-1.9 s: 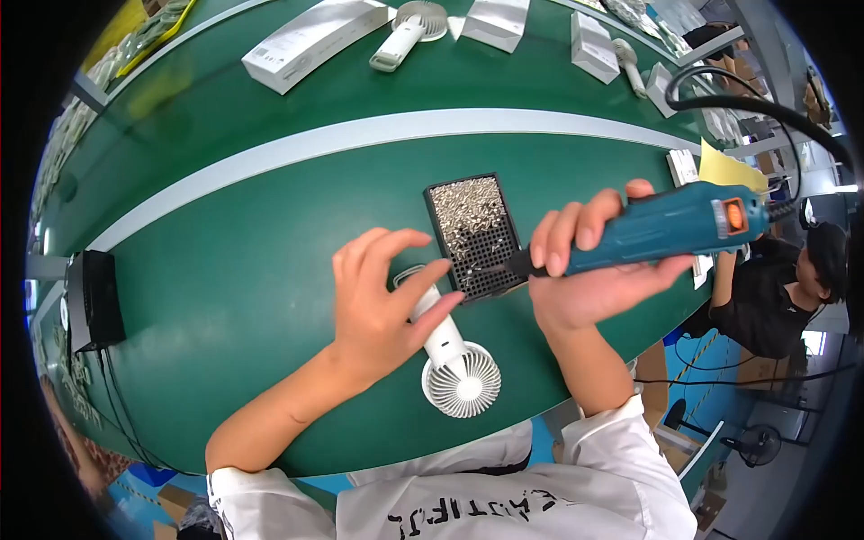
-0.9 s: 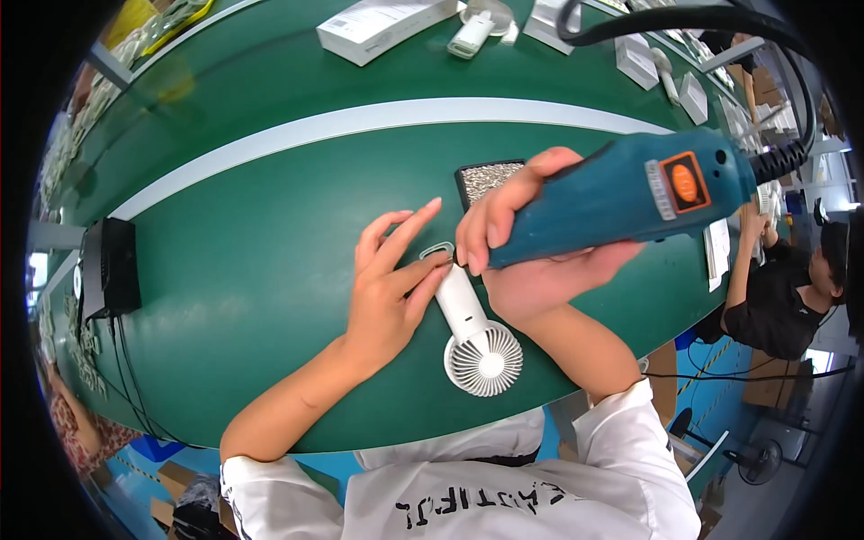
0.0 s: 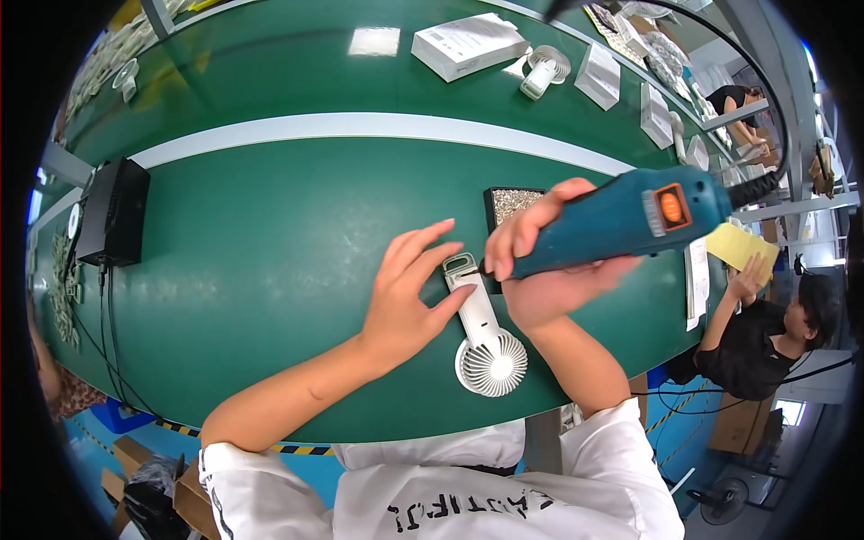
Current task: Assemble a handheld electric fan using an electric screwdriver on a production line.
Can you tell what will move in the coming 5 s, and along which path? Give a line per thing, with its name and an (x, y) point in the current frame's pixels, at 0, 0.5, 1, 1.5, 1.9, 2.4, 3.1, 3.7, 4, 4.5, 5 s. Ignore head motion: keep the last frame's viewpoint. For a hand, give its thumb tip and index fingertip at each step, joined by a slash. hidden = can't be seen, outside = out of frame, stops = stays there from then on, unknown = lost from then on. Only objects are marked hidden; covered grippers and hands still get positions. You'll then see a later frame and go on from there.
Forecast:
teal electric screwdriver: (614, 223) (623, 224) (603, 229) (643, 230) (654, 232) (674, 252) (646, 256) (626, 232) (686, 289) (660, 297) (655, 304)
white handheld fan: (481, 331) (484, 333) (483, 332) (478, 336) (480, 337) (482, 340) (477, 339) (478, 332) (449, 267) (538, 58) (538, 58)
white handheld fan: (126, 80) (126, 80) (126, 80) (126, 80) (126, 80) (126, 80) (126, 80) (126, 80) (126, 80) (126, 80) (231, 20)
left hand: (468, 282)/(462, 258) (458, 299)/(457, 287) (465, 300)/(457, 276) (466, 301)/(458, 274) (474, 294)/(473, 269) (504, 307)/(510, 289) (493, 299)/(495, 275) (493, 301)/(484, 235) (465, 247)/(495, 186) (422, 39)/(453, 20) (202, 33)/(212, 18)
right hand: (651, 269)/(551, 183) (668, 235)/(602, 183) (639, 277)/(535, 190) (674, 274)/(582, 187) (679, 258)/(625, 192) (712, 281)/(657, 207) (660, 298)/(579, 200) (648, 271)/(564, 199) (702, 313)/(672, 249) (681, 314)/(652, 266) (673, 323)/(642, 279)

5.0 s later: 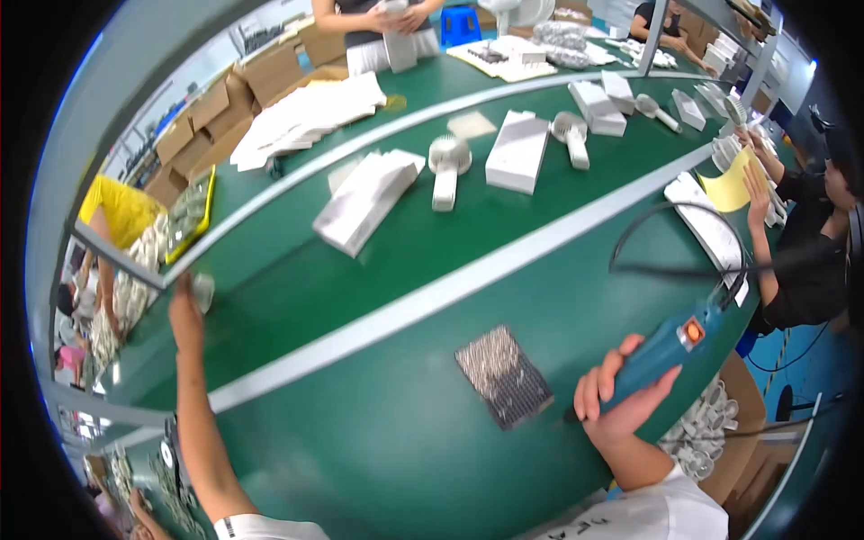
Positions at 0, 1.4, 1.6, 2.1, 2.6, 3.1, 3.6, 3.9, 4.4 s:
teal electric screwdriver: (651, 360) (606, 360) (596, 366) (565, 389) (526, 352) (535, 351) (581, 335) (599, 359) (598, 348)
white handheld fan: (200, 293) (491, 459) (491, 459) (487, 454) (488, 452) (489, 451) (489, 453) (486, 461) (486, 461)
left hand: (189, 292)/(188, 277) (496, 435)/(488, 430) (497, 443)/(491, 440) (483, 431)/(476, 419) (479, 420)/(468, 404) (479, 419)/(466, 406) (479, 420)/(466, 406) (499, 434)/(489, 423) (504, 435)/(494, 427)
right hand: (681, 364)/(624, 346) (665, 358)/(562, 330) (657, 365)/(547, 342) (623, 404)/(492, 364) (572, 384)/(460, 344) (594, 378)/(481, 337) (632, 353)/(536, 314) (662, 360)/(555, 328) (652, 343)/(560, 324)

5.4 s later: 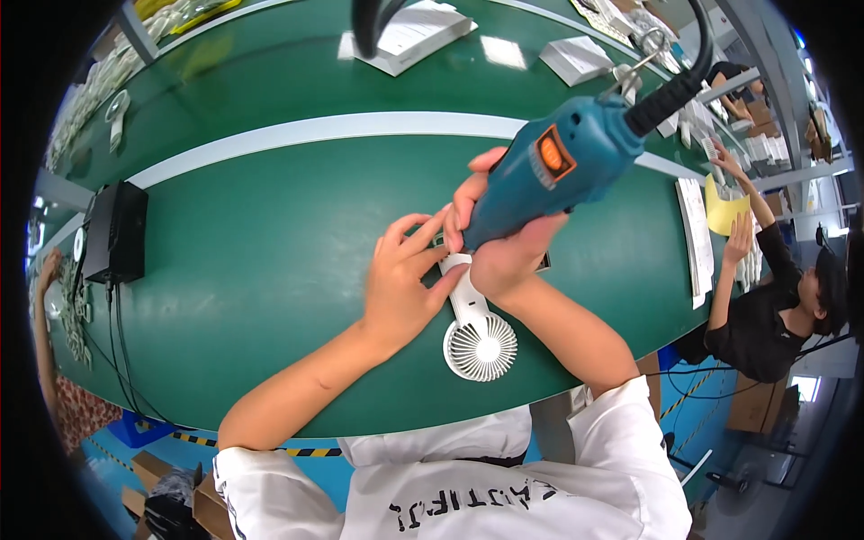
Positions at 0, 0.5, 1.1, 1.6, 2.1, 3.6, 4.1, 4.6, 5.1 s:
teal electric screwdriver: (547, 169) (678, 181) (638, 248) (640, 258) (629, 263) (596, 245) (602, 248) (639, 251) (569, 198)
white handheld fan: (471, 315) (464, 302) (480, 105) (650, 109) stops
white handheld fan: (116, 117) (116, 117) (116, 117) (116, 117) (145, 102) (424, 316) (421, 322) (427, 327) (423, 320)
left hand: (455, 272)/(449, 251) (474, 272)/(446, 215) (526, 127)/(551, 128) (268, 60)/(252, 39) (172, 87)/(154, 88) (420, 249)/(418, 224) (429, 278)/(431, 271) (464, 335)/(461, 324) (435, 275)/(427, 252)
right hand: (572, 227)/(468, 165) (711, 207)/(631, 147) (659, 256)/(620, 229) (670, 264)/(630, 234) (649, 275)/(607, 249) (637, 263)/(553, 209) (642, 264)/(558, 212) (692, 266)/(597, 197) (613, 245)/(489, 155)

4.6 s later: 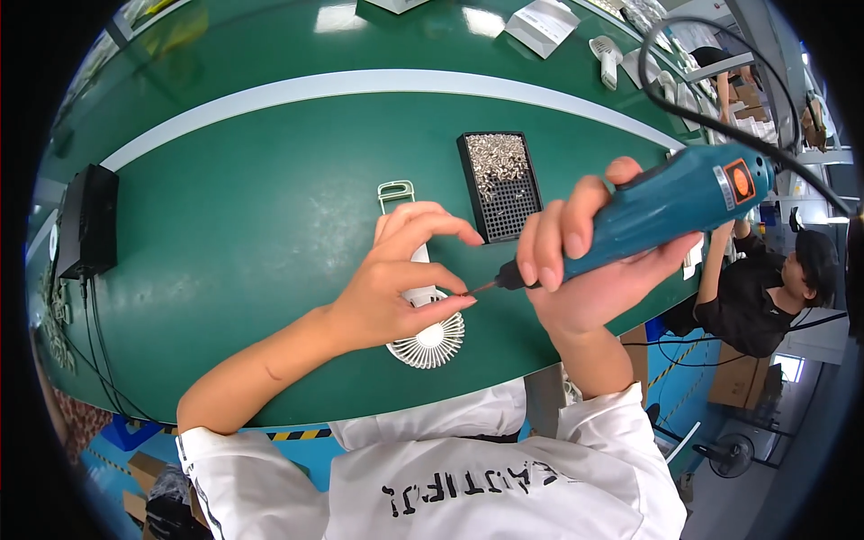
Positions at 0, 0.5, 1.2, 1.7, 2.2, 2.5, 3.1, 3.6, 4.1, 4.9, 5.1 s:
teal electric screwdriver: (655, 213) (583, 153) (673, 184) (668, 193) (659, 205) (612, 179) (500, 100) (646, 231) (622, 233) (643, 242) (642, 244)
white handheld fan: (420, 297) (414, 290) (415, 292) (432, 292) (432, 292) (433, 293) (434, 292) (428, 179) (511, 82) (611, 53) (611, 53)
white handheld fan: hidden hidden hidden hidden hidden (96, 87) (96, 87) (96, 87) (96, 87) (96, 87) (122, 59)
left hand: (460, 305)/(456, 293) (425, 241)/(416, 216) (422, 236)/(409, 221) (443, 241)/(442, 217) (471, 275)/(467, 264) (444, 260)/(439, 238) (435, 247)/(418, 199) (420, 197)/(455, 124) (517, 100)/(523, 79) outside (157, 60)/(126, 65)
right hand: (706, 232)/(613, 153) (630, 204)/(491, 106) (706, 224)/(637, 134) (701, 229)/(640, 141) (701, 235)/(626, 147) (658, 225)/(520, 134) (587, 147)/(451, 85) (668, 247)/(629, 204) (641, 243)/(598, 215) (664, 253)/(632, 217) (663, 260)/(627, 221)

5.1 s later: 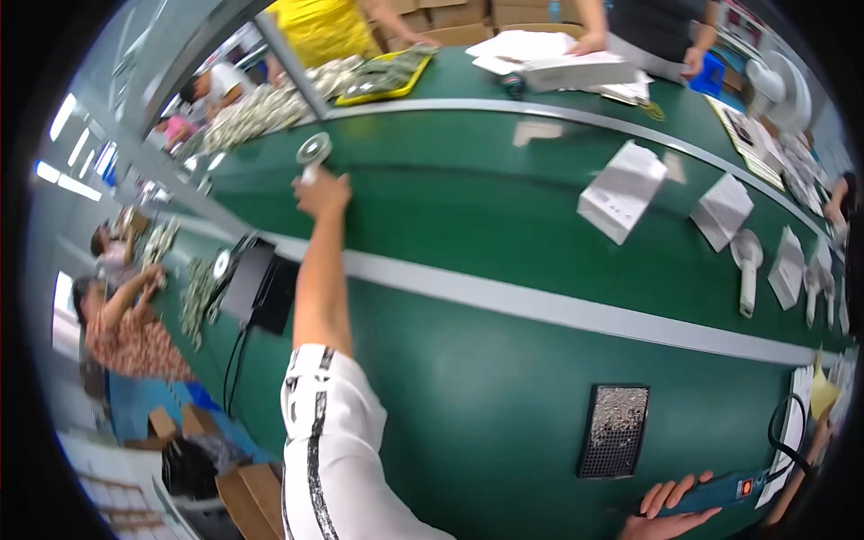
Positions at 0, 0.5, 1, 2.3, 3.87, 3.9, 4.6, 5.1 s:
teal electric screwdriver: (709, 494) (725, 486) (725, 464) (689, 480) (694, 480) (690, 479) (641, 448) (635, 443)
white handheld fan: (312, 159) (342, 155) (539, 488) (544, 493) (545, 497) (545, 497) (540, 498) (534, 506)
left hand: (348, 173)/(317, 162) (302, 130)/(299, 126) (558, 446)/(560, 429) (558, 465)/(561, 450) (561, 488)/(561, 480) (560, 487)/(560, 480) (553, 451)/(552, 438) (553, 455)/(548, 444)
right hand: (720, 510)/(705, 473) (737, 496)/(722, 454) (738, 491)/(725, 421) (702, 517)/(672, 436) (722, 506)/(684, 448) (721, 502)/(678, 446) (653, 500)/(605, 400) (636, 499)/(592, 400)

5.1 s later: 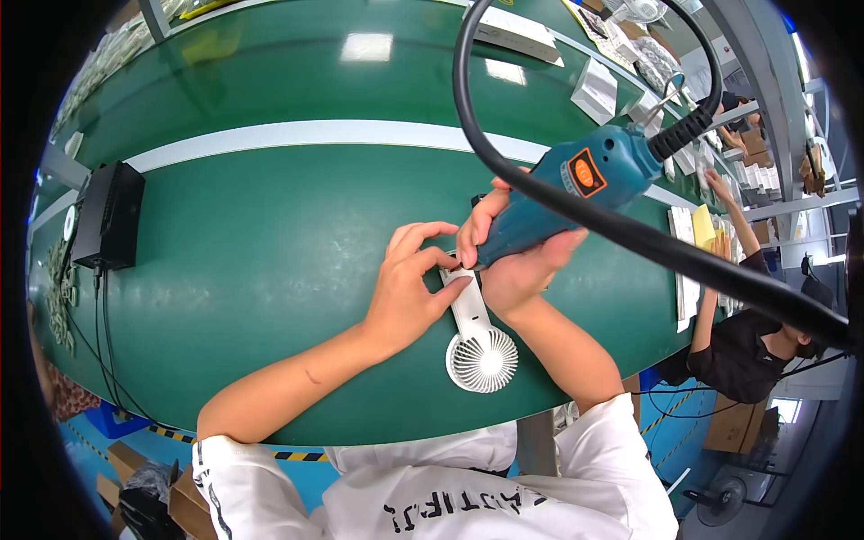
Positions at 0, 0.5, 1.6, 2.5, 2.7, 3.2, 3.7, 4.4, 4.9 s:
teal electric screwdriver: (564, 196) (679, 238) (639, 283) (648, 274) (648, 276) (644, 263) (612, 254) stops
white handheld fan: (474, 327) (486, 338) (654, 121) stops
left hand: (460, 283)/(451, 269) (449, 313)/(482, 283) (574, 154)/(563, 113) (536, 164)/(552, 146) (524, 171)/(536, 170) (490, 156)/(494, 158) (524, 308)/(542, 251) (487, 239)/(511, 208) (464, 211)/(486, 201)
right hand: (599, 244)/(495, 178) (705, 276)/(640, 200) (657, 296)/(627, 262) (667, 289)/(637, 253) (666, 289)/(636, 254) (662, 275)/(632, 243) (635, 253)/(611, 236) (628, 250)/(606, 238) (628, 250)/(605, 237)

